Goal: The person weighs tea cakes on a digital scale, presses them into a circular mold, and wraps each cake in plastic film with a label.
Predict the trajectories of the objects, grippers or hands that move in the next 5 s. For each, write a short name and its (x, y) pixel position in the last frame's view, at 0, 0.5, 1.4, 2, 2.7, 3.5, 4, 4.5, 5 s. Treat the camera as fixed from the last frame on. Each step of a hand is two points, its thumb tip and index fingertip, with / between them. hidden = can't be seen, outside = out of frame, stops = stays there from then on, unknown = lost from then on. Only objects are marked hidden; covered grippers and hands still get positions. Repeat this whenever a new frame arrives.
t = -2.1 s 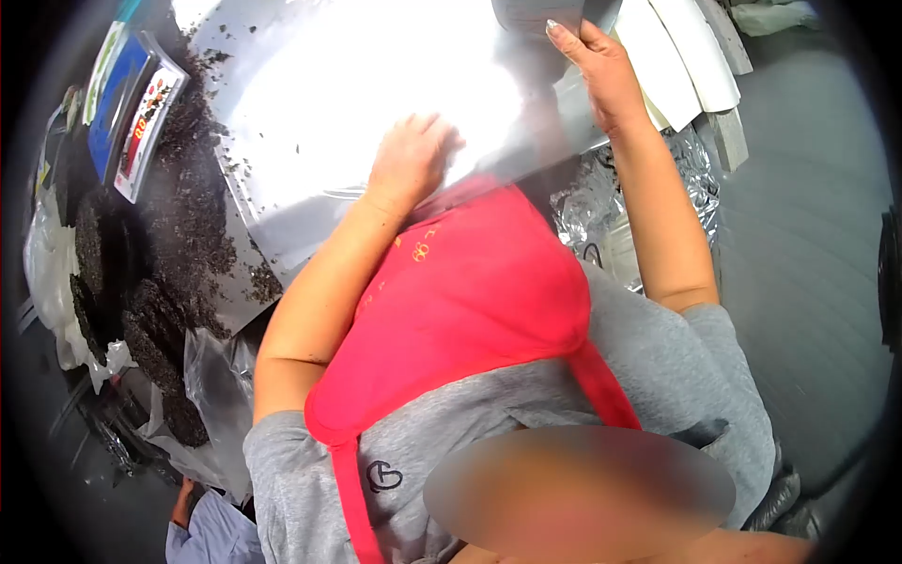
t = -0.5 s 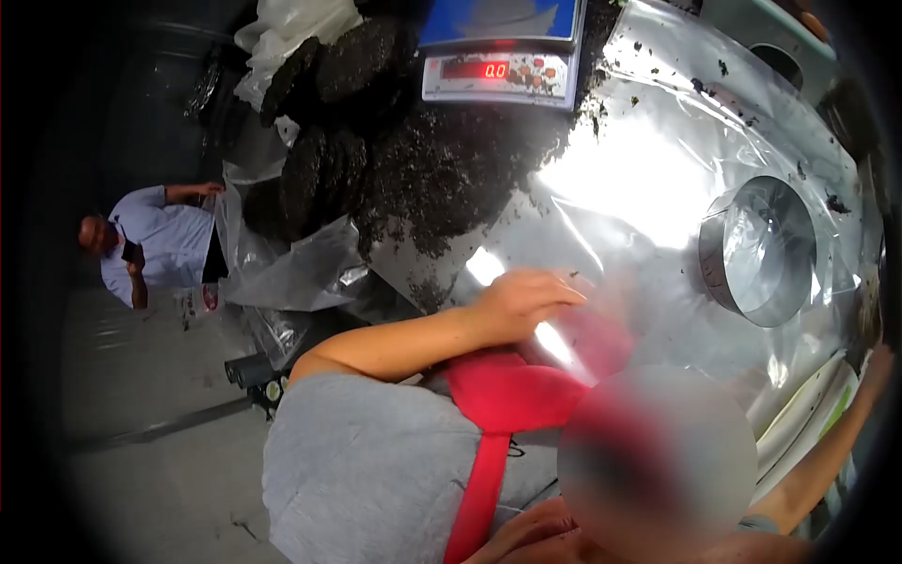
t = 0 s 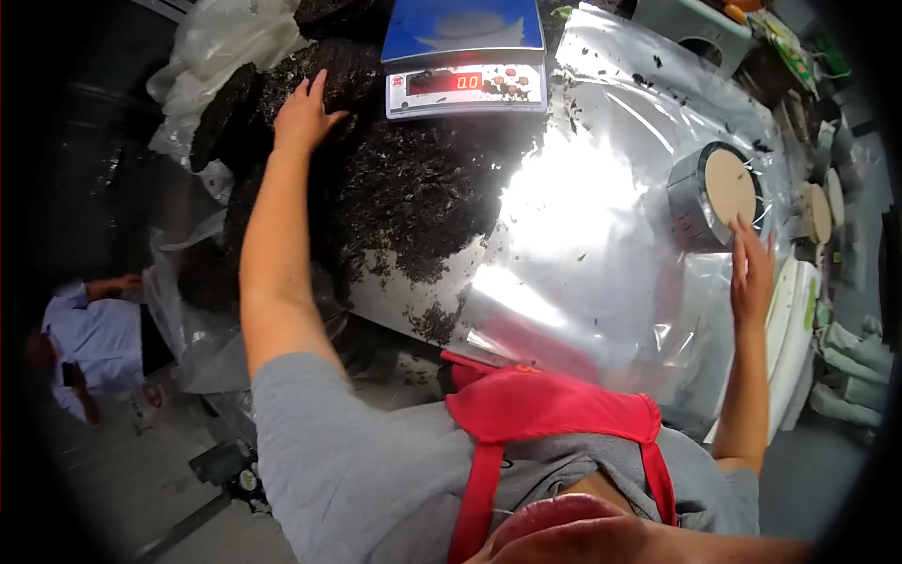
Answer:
dark round tea cake: (331, 78) outside hidden hidden (459, 6) (470, 4) (426, 13) stops
clump of loose tea leaves: hidden hidden hidden hidden (469, 143) (544, 31) (496, 13) (508, 92) (500, 9)
left hand: (343, 115)/(322, 69) (406, 30)/outside (402, 233)/(368, 214) (348, 106)/(339, 90) (416, 133)/(413, 115) (479, 40)/outside (389, 162)/(386, 146) (419, 202)/(423, 190) (464, 227)/(472, 213)
right hand: (735, 244)/(731, 228) (658, 276)/(650, 261) (470, 276)/(452, 234) (469, 225)/(441, 169) (480, 149)/(460, 118) (527, 37)/(519, 16) (517, 7)/outside (537, 86)/(525, 55) (491, 4)/outside

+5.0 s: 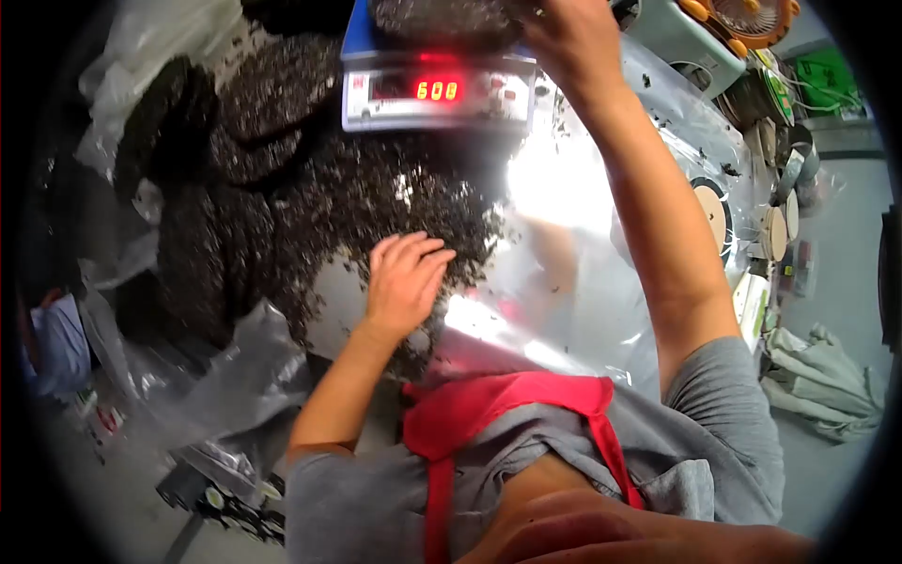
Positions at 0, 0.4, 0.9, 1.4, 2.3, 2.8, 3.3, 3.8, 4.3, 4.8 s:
dark round tea cake: (444, 20) (444, 20) (444, 20) outside outside (482, 9) stops
dark round tea cake: outside outside outside outside outside (572, 80) (723, 247) (742, 262) (706, 240) (764, 265)
clump of loose tea leaves: (521, 20) (488, 151) (471, 10) outside (579, 66) (641, 252) (787, 336) hidden hidden hidden
left hand: (439, 269)/(449, 254) (401, 271)/(414, 258) (389, 171)/(399, 159) (457, 54)/outside (468, 49)/outside outside (704, 207)/(697, 172) (678, 224)/(714, 205) (653, 226)/(661, 215) (506, 82)/(528, 16)
right hand: (510, 11)/outside (517, 140)/(495, 114) (451, 27)/outside outside (571, 50)/(565, 49) (642, 234)/(626, 214) (783, 322)/(787, 306) (720, 269)/(734, 220) (674, 261)/(677, 233) (729, 238)/(738, 215)

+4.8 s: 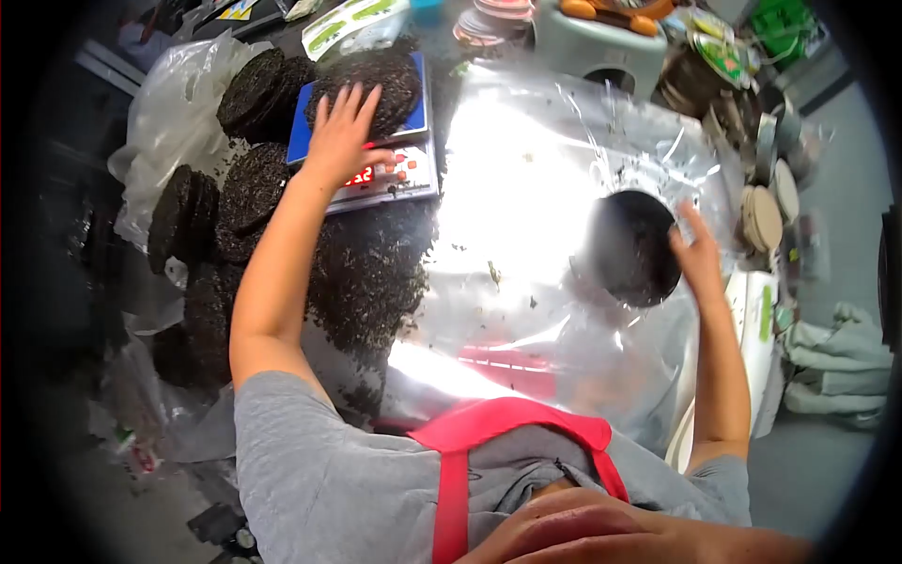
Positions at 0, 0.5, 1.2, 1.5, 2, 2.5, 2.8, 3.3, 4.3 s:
clear plastic film sheet: (606, 247) (606, 247) (606, 247) (606, 247) (606, 247) (606, 247) (606, 247) (606, 247) (597, 265)
dark round tea cake: (366, 94) (494, 155) (632, 280) (622, 275) (651, 249) (639, 253) (639, 250) (643, 248) (636, 238)
left hand: (395, 152)/(389, 91) (440, 121)/(448, 109) (601, 241)/(597, 226) (590, 241)/(594, 234) (642, 238)/(618, 196) (625, 212)/(593, 191) (622, 215)/(597, 190) (623, 212)/(603, 189) (576, 307)/(591, 302)
right hand: (680, 232)/(684, 202) (583, 173)/(589, 136) (751, 259)/(746, 238) (596, 346)/(600, 301) (681, 255)/(693, 224) (667, 239)/(694, 214) (644, 242)/(651, 181) (608, 253)/(630, 212) (599, 250)/(613, 212)

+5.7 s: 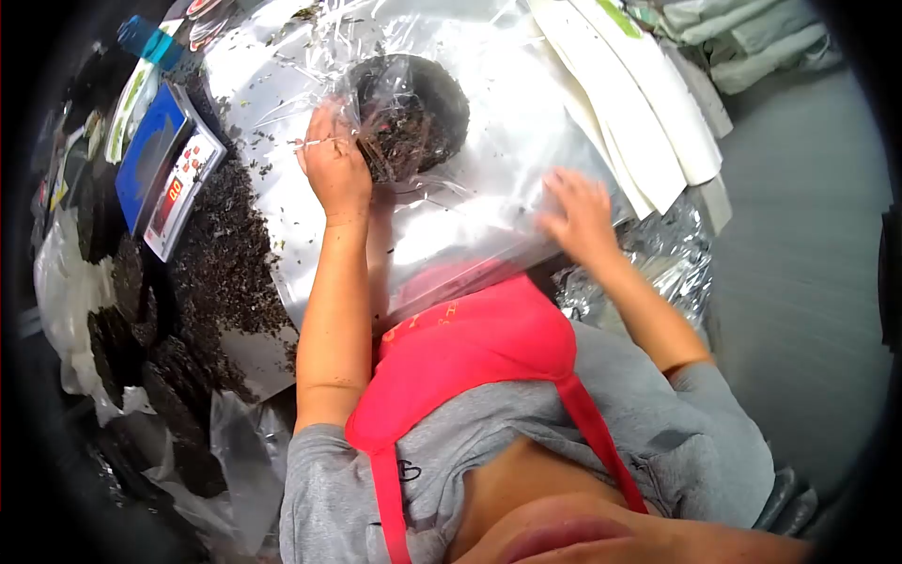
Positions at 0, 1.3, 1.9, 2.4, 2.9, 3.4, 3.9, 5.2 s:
metal ring mold: (404, 120) (404, 120) (404, 120) (397, 120) (389, 134) (402, 101) stops
clear plastic film sheet: (402, 120) (386, 112) (404, 107) (410, 105) (377, 111) (392, 82) (398, 96) (410, 86)
dark round tea cake: (407, 116) (407, 116) (395, 114) (399, 120) (392, 137) (404, 105) (407, 102) (400, 112)
left hand: (345, 114)/(341, 100) (346, 131)/(283, 105) (407, 130)/(401, 103) (413, 132)/(397, 102) (352, 74)/(347, 39) (396, 95)/(397, 76) (432, 121)/(400, 71) (419, 115)/(411, 78)
right hand: (539, 216)/(545, 176) (391, 143)/(412, 129) (491, 107)/(488, 86) (435, 97)/(447, 56) (413, 96)/(391, 68) (435, 103)/(393, 70) (434, 69)/(424, 43) (583, 9)/(588, 2)

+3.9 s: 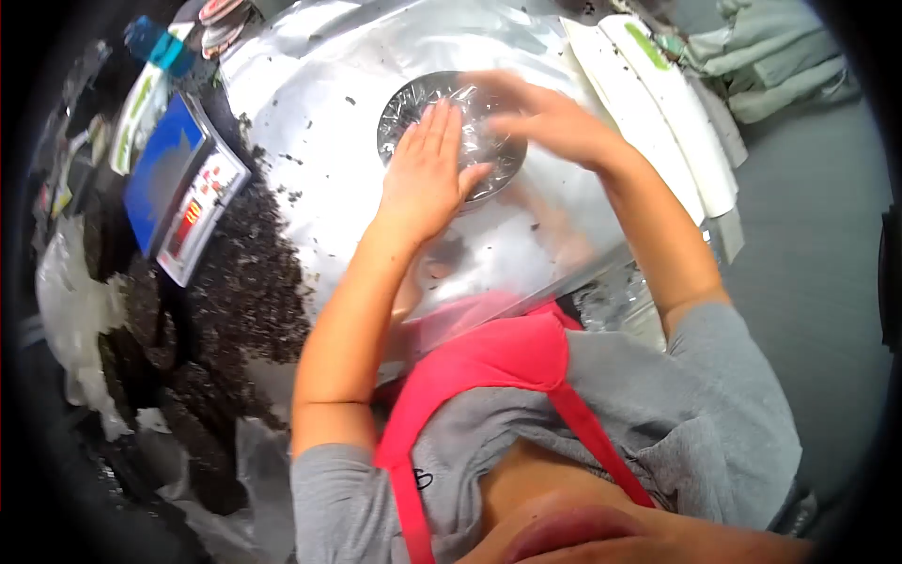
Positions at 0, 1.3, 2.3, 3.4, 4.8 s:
metal ring mold: (452, 138) (452, 138) (449, 139) (617, 242) (434, 76)
round white and green label: hidden hidden (438, 138) (448, 114) hidden
left hand: (484, 165)/(452, 107) (470, 156)/(462, 115) (416, 206)/(381, 172) (389, 110)/(384, 127) (517, 150)/(520, 145)
right hand: (494, 114)/(481, 82) (620, 43)/(624, 35) (425, 177)/(405, 124) (445, 110)/(442, 74) (504, 257)/(476, 244)

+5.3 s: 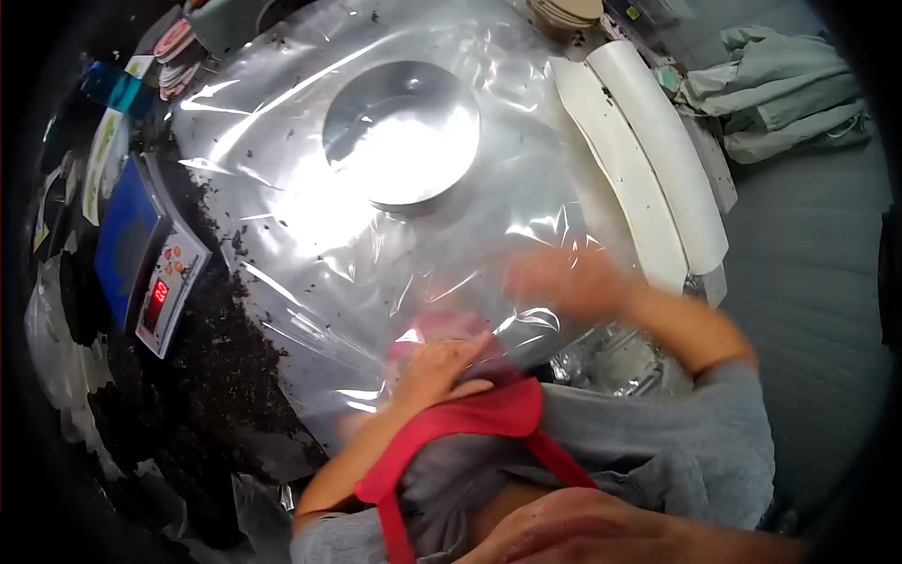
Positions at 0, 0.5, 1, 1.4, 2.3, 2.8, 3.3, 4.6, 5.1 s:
brown cardboard disc: hidden outside (412, 128) stops
dark round tea cake: hidden (107, 382) (127, 362) (91, 394) (114, 280) stops
dark round tea cake: hidden (116, 419) (116, 419) (116, 419) (116, 419) (116, 419) (121, 386) hidden hidden
left hand: (478, 371)/(486, 337) (274, 382)/(266, 364) (155, 377)/(123, 359) (110, 402)/(81, 396) (157, 386)/(137, 380) (153, 395)/(140, 381) (115, 413)/(114, 408) (150, 434)/(142, 426) (227, 380)/(197, 369)
right hand: (517, 276)/(494, 245) (600, 10)/(602, 1) (440, 187)/(425, 171) (426, 311)/(415, 299) (316, 415)/(301, 416) (101, 331)/(93, 316) (123, 245)/(98, 234) (166, 384)/(181, 367) (220, 383)/(199, 378)

